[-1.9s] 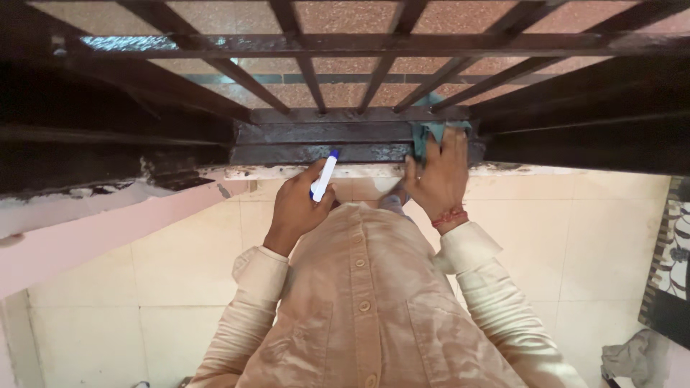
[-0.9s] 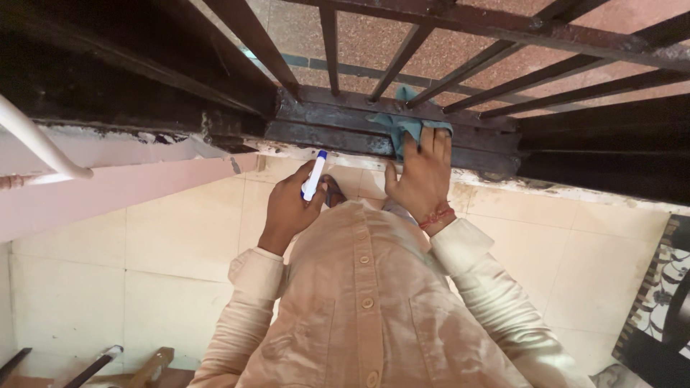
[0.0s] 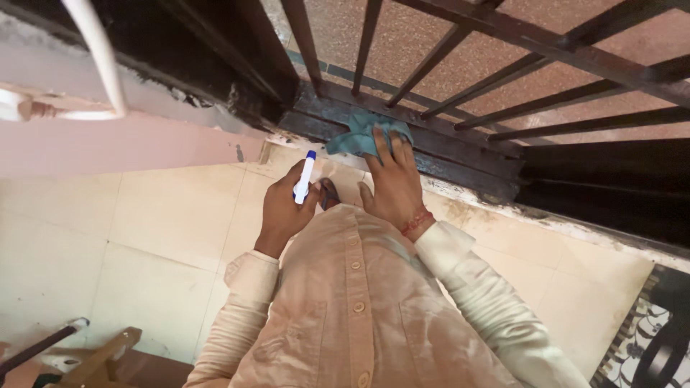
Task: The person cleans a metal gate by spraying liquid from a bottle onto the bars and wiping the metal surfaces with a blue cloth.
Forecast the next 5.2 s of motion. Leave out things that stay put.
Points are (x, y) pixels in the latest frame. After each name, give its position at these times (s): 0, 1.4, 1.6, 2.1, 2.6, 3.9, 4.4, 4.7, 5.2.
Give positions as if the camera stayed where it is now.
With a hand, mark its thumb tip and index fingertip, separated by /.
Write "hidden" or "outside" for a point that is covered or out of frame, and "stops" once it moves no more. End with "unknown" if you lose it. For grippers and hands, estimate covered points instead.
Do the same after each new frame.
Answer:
spray bottle with white and blue nozzle: (303, 186) (348, 200) (368, 201) (387, 194) (394, 196) (378, 187) (375, 187) (369, 188) (361, 189)
blue cloth: (368, 136) (346, 146) (386, 156) (438, 201) (432, 208) (433, 176) (429, 174) (431, 180) (406, 169)
left hand: (316, 185)/(308, 158) (353, 205)/(356, 171) (372, 207)/(386, 175) (390, 202)/(407, 173) (396, 204)/(415, 175) (384, 194)/(397, 164) (379, 192)/(393, 164) (372, 196)/(384, 165) (366, 194)/(375, 164)
right hand: (362, 185)/(365, 155) (363, 187)/(355, 163) (391, 193)/(391, 175) (452, 209)/(457, 195) (444, 211)/(453, 205) (428, 186)/(454, 162) (428, 187)/(454, 147) (436, 189)/(462, 150) (407, 185)/(429, 145)

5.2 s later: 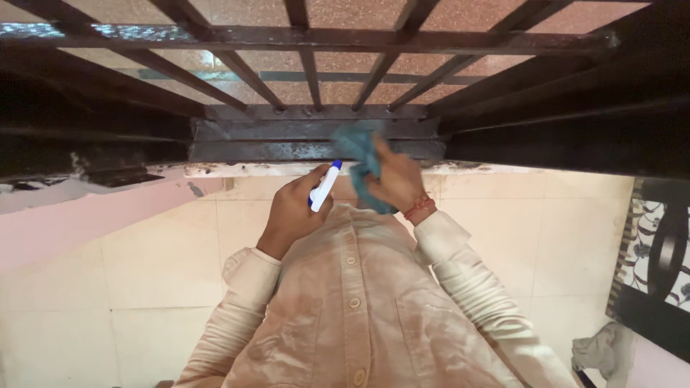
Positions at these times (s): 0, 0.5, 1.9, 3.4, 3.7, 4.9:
spray bottle with white and blue nozzle: (321, 193) (324, 188) (280, 189) (284, 193) stops
blue cloth: (362, 160) (366, 178) (331, 154) (336, 147) (323, 157) (408, 122)
left hand: (329, 197)/(327, 164) (333, 191)/(331, 159) (296, 183)/(281, 158) (301, 187)/(287, 160) stops
right hand: (368, 174)/(376, 130) (377, 189)/(380, 154) (335, 157)/(363, 101) (346, 169)/(345, 120) (318, 160)/(322, 113) (419, 151)/(448, 118)

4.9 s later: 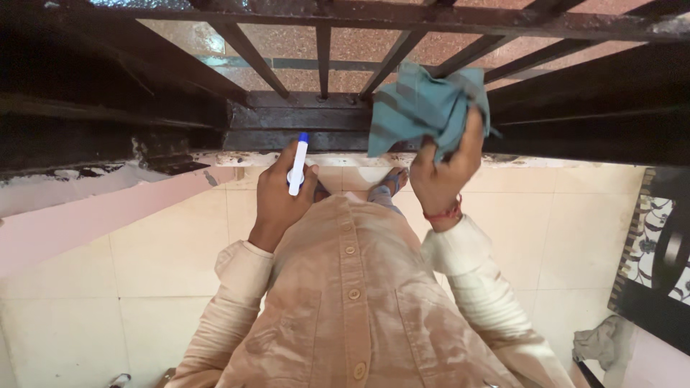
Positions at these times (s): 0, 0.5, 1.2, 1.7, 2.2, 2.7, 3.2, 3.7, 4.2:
spray bottle with white and blue nozzle: (296, 175) (296, 175) (301, 176) (300, 180) (303, 182) (308, 180) (315, 178) (322, 176) (325, 173)
blue cloth: (427, 108) (458, 61) (417, 71) (393, 86) (402, 82) (402, 82) (391, 69) (367, 52) (363, 62)
left hand: (314, 168)/(301, 138) (316, 169)/(305, 141) (319, 172)/(307, 140) (319, 174)/(308, 144) (320, 176)/(309, 146) (324, 175)/(311, 147) (329, 173)/(313, 144) (335, 168)/(315, 141) (336, 165)/(317, 139)
right hand: (435, 138)/(469, 105) (480, 68)/(558, 35) (435, 75)/(489, 43) (404, 89)/(419, 63) (413, 84)/(433, 57) (412, 79)/(426, 55) (394, 51)/(403, 48) (362, 32)/(376, 31) (361, 53)/(373, 31)

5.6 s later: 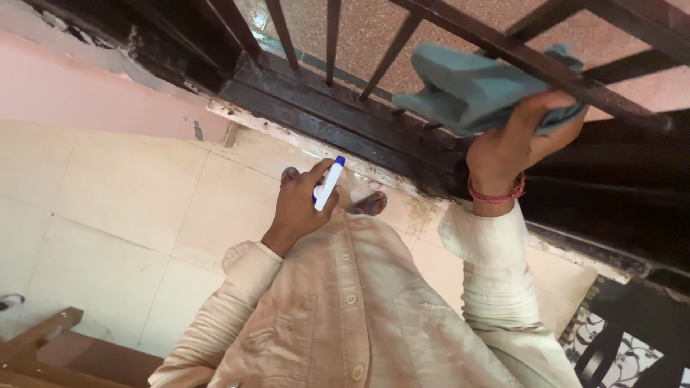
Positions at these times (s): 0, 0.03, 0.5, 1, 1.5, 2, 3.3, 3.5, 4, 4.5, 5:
spray bottle with white and blue nozzle: (325, 191) (325, 191) (321, 188) (317, 188) (318, 188) (318, 191) (318, 188) (318, 187) (314, 187) (311, 185) (308, 186)
blue cloth: (485, 91) (485, 93) (421, 122) (408, 131) (385, 151) (459, 111) (436, 104) (426, 113) (400, 120) (392, 149) (363, 141)
right hand: (548, 92)/(550, 74) (546, 101)/(541, 81) (451, 124)/(456, 110) (425, 130)/(430, 122) (395, 143)/(425, 125) (461, 125)/(465, 140) (402, 76)/(450, 65) (398, 89)/(433, 85) (376, 101)/(391, 101) (389, 149)/(401, 124) (357, 146)/(361, 136)

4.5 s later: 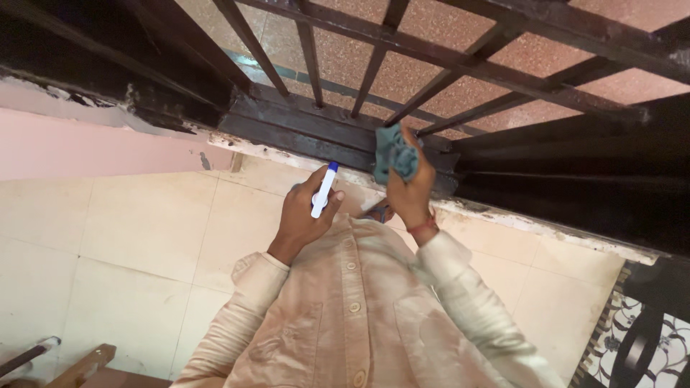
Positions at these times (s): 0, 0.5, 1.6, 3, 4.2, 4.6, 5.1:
spray bottle with white and blue nozzle: (320, 198) (318, 200) (318, 199) (318, 199) (300, 198) stops
blue cloth: (396, 154) (366, 150) (406, 92) (361, 109) (344, 76) (316, 43) (315, 61)
left hand: (343, 193)/(331, 165) (338, 196)/(327, 165) (338, 195)/(323, 166) (338, 192)/(324, 166) (320, 187)/(302, 162) stops
right hand: (393, 154)/(402, 129) (360, 157)/(363, 145) (393, 110)/(419, 67) (370, 124)/(362, 88) (325, 97)/(381, 57) (296, 55)/outside (320, 71)/(321, 17)

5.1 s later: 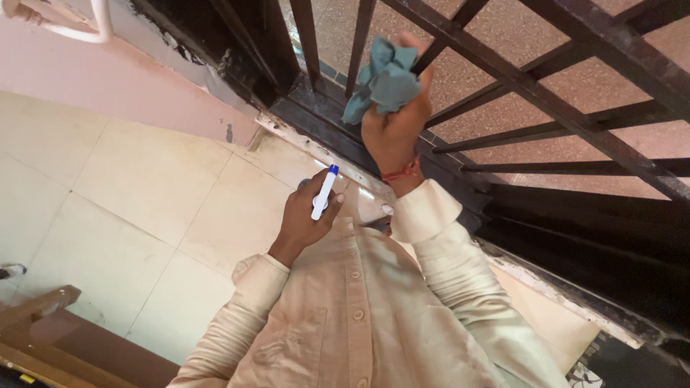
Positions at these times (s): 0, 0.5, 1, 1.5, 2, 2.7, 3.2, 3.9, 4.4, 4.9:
spray bottle with white and blue nozzle: (321, 200) (319, 201) (320, 199) (320, 203) (345, 204) (400, 202) (403, 221) (381, 223) (375, 219) (365, 209)
blue cloth: (383, 81) (373, 109) (367, 170) (365, 153) (371, 158) (371, 158) (373, 146) (324, 42) (318, 23) (321, 75)
left hand: (342, 196)/(332, 168) (340, 196)/(330, 169) (342, 195)/(332, 167) (343, 197)/(330, 167) (366, 202)/(354, 161) (372, 213)/(367, 166) (378, 163)/(372, 134) (326, 17)/outside (365, 14)/(365, 22) (346, 68)/(333, 78)
right hand: (384, 91)/(404, 44) (373, 122)/(383, 85) (370, 179)/(373, 149) (344, 186)/(363, 139) (367, 225)/(364, 176) (389, 207)/(405, 171) (402, 225)/(415, 183) (364, 219)/(368, 188) (355, 214)/(359, 183) (345, 205)/(350, 172)

